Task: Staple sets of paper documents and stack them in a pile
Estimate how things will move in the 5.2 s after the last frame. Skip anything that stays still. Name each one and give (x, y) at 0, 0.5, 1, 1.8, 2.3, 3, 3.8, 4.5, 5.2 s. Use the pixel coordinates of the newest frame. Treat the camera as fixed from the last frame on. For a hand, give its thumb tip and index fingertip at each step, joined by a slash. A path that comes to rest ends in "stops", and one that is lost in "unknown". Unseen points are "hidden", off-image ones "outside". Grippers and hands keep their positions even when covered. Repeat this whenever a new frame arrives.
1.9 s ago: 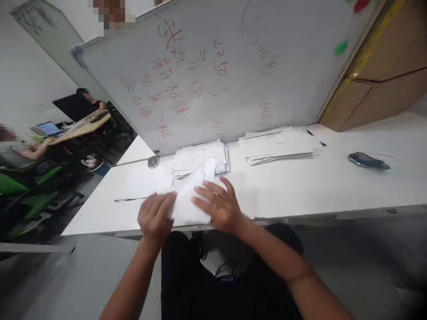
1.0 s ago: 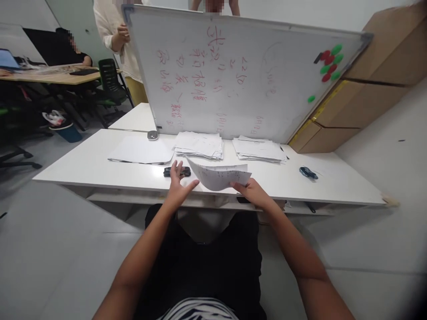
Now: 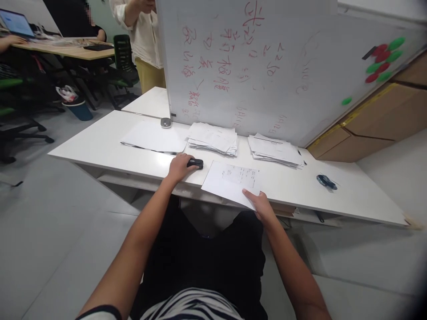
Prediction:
paper set with handwriting: (232, 183) (214, 183) (214, 186) (213, 181) (244, 177) (268, 154) (275, 148) stops
left hand: (198, 167)/(195, 159) (197, 173)/(196, 165) (209, 158)/(206, 154) (195, 170)/(192, 163) (194, 167)/(189, 162) stops
right hand: (243, 189)/(244, 187) (224, 187)/(225, 185) (227, 188)/(225, 187) (226, 186)/(224, 185) (259, 182)/(259, 182) (280, 160)/(280, 160) (244, 148)/(247, 141) (252, 151)/(250, 150) (224, 144)/(227, 138)

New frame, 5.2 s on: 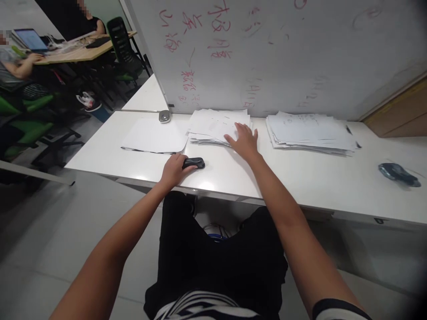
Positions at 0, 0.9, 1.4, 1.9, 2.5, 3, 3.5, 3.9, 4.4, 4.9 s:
black stapler: (191, 163) (192, 164) (192, 164) (193, 164) (193, 164) (193, 164) (193, 164) (193, 164) (184, 162) (180, 166)
paper set with printed table: (219, 125) (221, 128) (226, 125) (222, 127) (222, 126) (222, 127) (222, 127) (222, 123) (224, 169) (228, 204)
left hand: (195, 167)/(188, 163) (195, 168)/(188, 163) (195, 168)/(188, 163) (196, 168)/(189, 163) (195, 168)/(188, 162) (195, 168)/(188, 163) (195, 168)/(188, 163) (195, 167)/(188, 162) (187, 161)/(184, 154) (189, 197)/(203, 203)
right hand: (230, 136)/(235, 128) (237, 141)/(231, 136) (243, 140)/(237, 132) (236, 143)/(232, 138) (238, 139)/(234, 139) (238, 144)/(234, 139) (239, 142)/(235, 139) (241, 133)/(237, 131) (244, 196)/(237, 192) (261, 236)/(250, 233)

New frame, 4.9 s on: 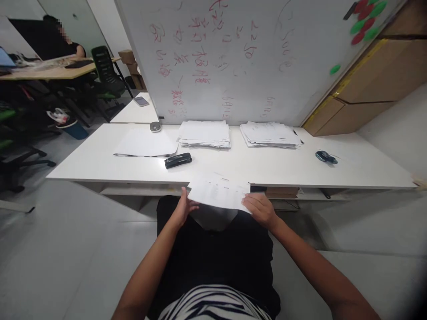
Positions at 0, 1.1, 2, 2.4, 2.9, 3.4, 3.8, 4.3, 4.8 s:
black stapler: (178, 160) (178, 160) (178, 160) (178, 160) (178, 160) (179, 158) (183, 166) stops
paper set with printed table: (219, 192) (218, 180) (218, 162) (217, 161) (226, 165) (230, 191) (220, 184) (209, 186) (208, 189)
left hand: (185, 188)/(197, 194) (207, 188)/(210, 179) (206, 170)/(202, 165) (203, 168)/(201, 164) (203, 168)/(202, 166) (185, 159)/(181, 155) (187, 167)/(187, 161) (190, 167)/(189, 167) (198, 156)/(193, 142)
right hand: (247, 207)/(239, 206) (248, 188)/(262, 164) (236, 162)/(236, 158) (232, 165)/(232, 163) (236, 171)/(237, 167) (243, 191)/(241, 193) (232, 184)/(232, 185) (219, 184)/(218, 184) (218, 192)/(214, 190)

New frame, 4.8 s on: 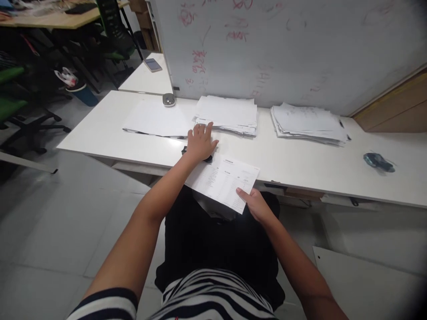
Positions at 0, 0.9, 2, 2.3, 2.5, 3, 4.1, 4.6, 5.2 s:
black stapler: (197, 156) (199, 152) (199, 148) stops
paper set with printed table: (223, 180) (243, 172) (303, 119) (309, 122) stops
left hand: (217, 142)/(213, 125) (201, 155)/(192, 135) (201, 151)/(196, 147) stops
right hand: (237, 189)/(232, 185) (268, 178)/(261, 174) (324, 109)/(332, 109) (311, 114)/(333, 108) (242, 124)/(244, 115) (236, 126)/(234, 124) (245, 127)/(237, 124) (243, 129)/(238, 125) (247, 120)/(241, 125)

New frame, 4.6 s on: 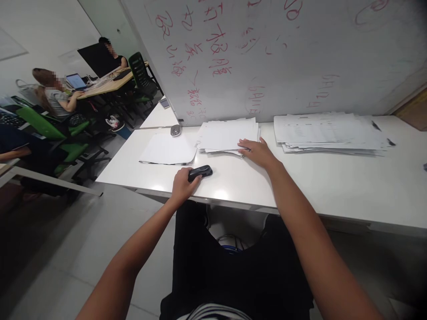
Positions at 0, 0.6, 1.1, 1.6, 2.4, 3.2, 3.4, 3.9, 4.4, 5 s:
blank white paper set: (229, 134) (229, 131) (229, 154) (242, 205) (256, 185) (241, 182) (241, 186) (253, 188) (241, 198) (226, 197)
left hand: (200, 176)/(194, 171) (199, 176)/(194, 171) (199, 175)/(192, 165) (201, 215)/(213, 207) (217, 207)/(224, 197) (217, 189)/(220, 185) (218, 193)/(221, 192) (223, 196)/(224, 189) (201, 175)/(196, 167) (200, 179)/(200, 174)
right hand: (240, 150)/(236, 146) (243, 142)/(240, 145) (252, 172)/(250, 172) (277, 229)/(270, 226) (276, 202)/(307, 161) (252, 190)/(255, 184) (254, 194)/(255, 187) (279, 214)/(277, 203) (265, 211)/(264, 204) (247, 206)/(247, 199)

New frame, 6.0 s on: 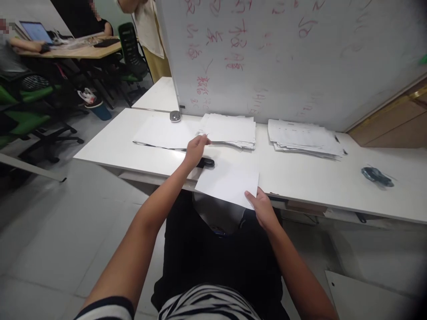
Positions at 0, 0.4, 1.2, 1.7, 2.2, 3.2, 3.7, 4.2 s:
black stapler: (202, 162) (203, 164) (204, 161) (204, 157) (205, 156) (205, 157) (205, 157) (196, 149)
blank white paper set: (229, 180) (242, 181) (281, 169) (303, 131) stops
left hand: (203, 137)/(209, 144) (204, 162)/(202, 158) (203, 164)/(199, 158) (205, 161)/(199, 157) (204, 161)/(199, 156) (205, 160)/(200, 156) (206, 161)/(199, 156) (198, 155)/(192, 151)
right hand: (246, 191)/(245, 185) (264, 187)/(261, 184) (302, 176)/(303, 176) (306, 126)/(326, 117) (239, 140)/(236, 139) (227, 142)/(226, 139) (229, 140)/(227, 141) (239, 138)/(234, 137)

